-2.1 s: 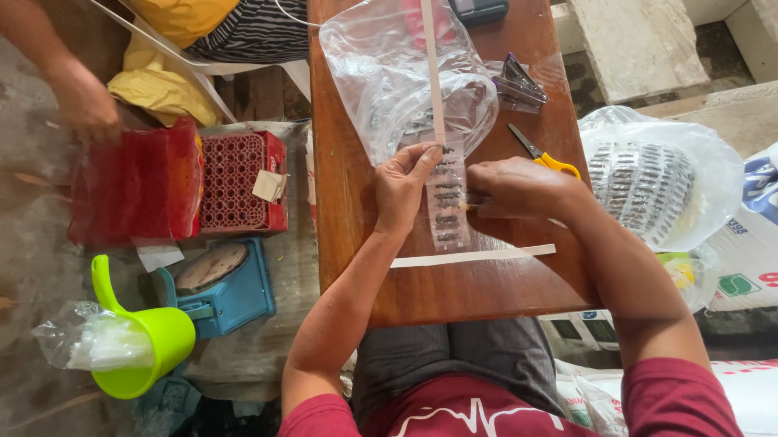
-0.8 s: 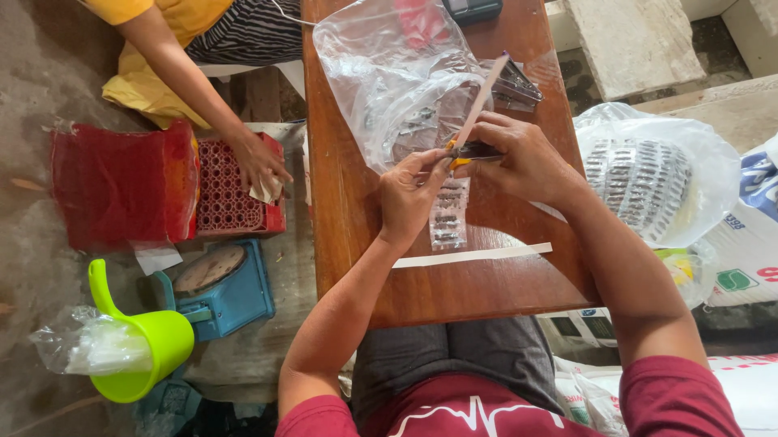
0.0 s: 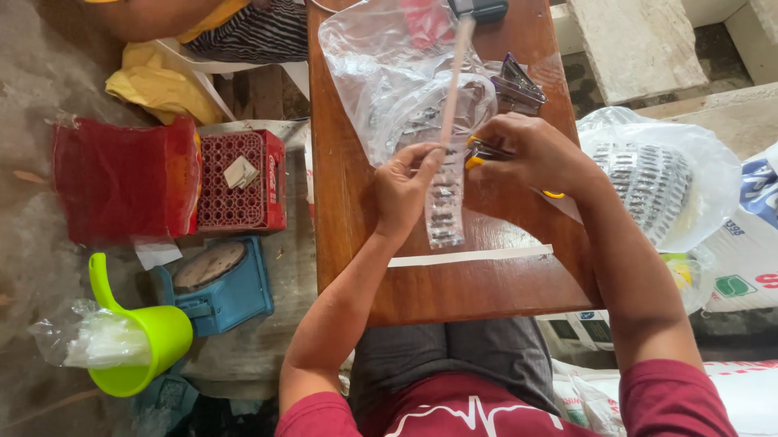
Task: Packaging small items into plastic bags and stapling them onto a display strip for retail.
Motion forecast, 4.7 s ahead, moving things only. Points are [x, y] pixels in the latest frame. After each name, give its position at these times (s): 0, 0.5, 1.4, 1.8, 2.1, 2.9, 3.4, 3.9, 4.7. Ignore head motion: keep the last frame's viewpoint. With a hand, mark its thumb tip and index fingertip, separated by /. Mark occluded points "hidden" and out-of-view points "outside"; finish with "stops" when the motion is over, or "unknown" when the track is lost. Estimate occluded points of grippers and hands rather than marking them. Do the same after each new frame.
yellow and metal stapler: [490, 152] [491, 205] stops
cardboard display strip with attached packets: [446, 164] [394, 151] [438, 145] [440, 157] [442, 158] [435, 154] [438, 155] [440, 156] [448, 161]
left hand: [442, 153]/[440, 146] [374, 132]/[377, 126] [426, 153]/[432, 143] [429, 153]/[434, 144] [431, 154]/[434, 145] [425, 160]/[433, 150] [431, 156]/[436, 147] [434, 151]/[434, 143] [441, 158]/[443, 153]
right hand: [476, 178]/[481, 146] [461, 129]/[453, 114] [458, 144]/[451, 138] [447, 145]/[440, 117] [452, 137]/[453, 112] [458, 153]/[441, 129] [448, 153]/[436, 128] [460, 115]/[454, 110] [467, 133]/[463, 89]

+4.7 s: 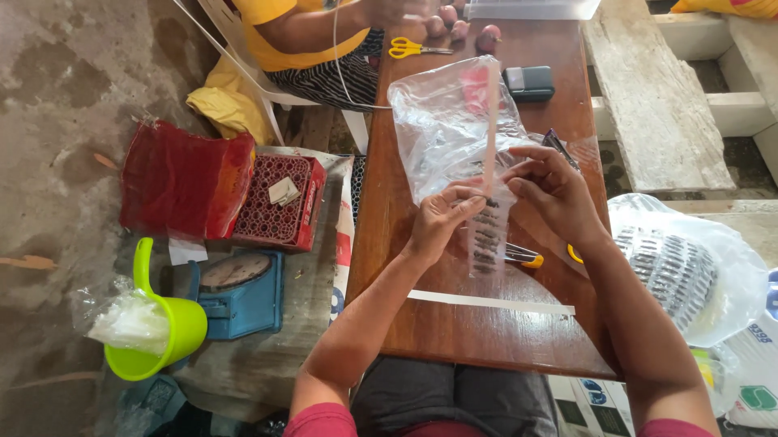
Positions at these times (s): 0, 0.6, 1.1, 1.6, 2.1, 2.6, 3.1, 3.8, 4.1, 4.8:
small clear packet of dark items: [508, 170] [506, 187] [500, 192] [500, 201] [498, 203] [497, 201] [498, 202] [515, 189] [504, 206] [498, 221]
right hand: [509, 183]/[512, 147] [499, 201]/[493, 182] [506, 186]/[505, 181] [507, 198]/[503, 191] [505, 198]/[505, 192] [499, 201]/[494, 196] [498, 198]/[497, 195] [521, 179]/[524, 176] [505, 186]/[509, 180] [503, 189]/[506, 190]

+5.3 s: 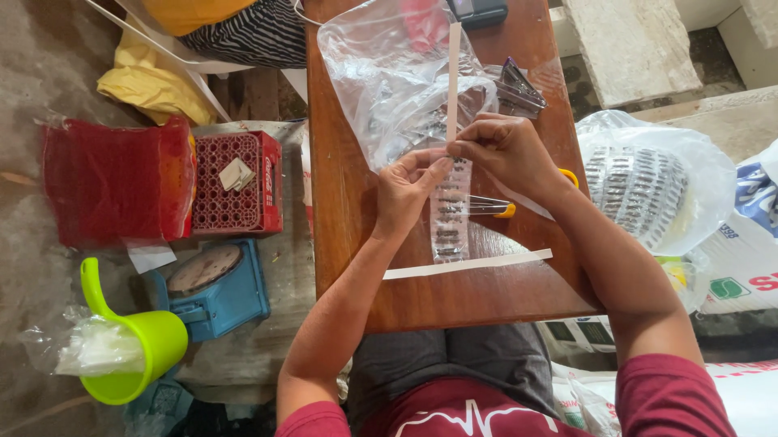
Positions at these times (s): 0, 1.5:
yellow and metal stapler: [490, 208] [476, 185]
cardboard display strip with attached packets: [451, 175] [434, 168]
left hand: [451, 162]/[448, 150] [429, 155]/[427, 152]
right hand: [450, 150]/[454, 150] [492, 189]/[478, 184]

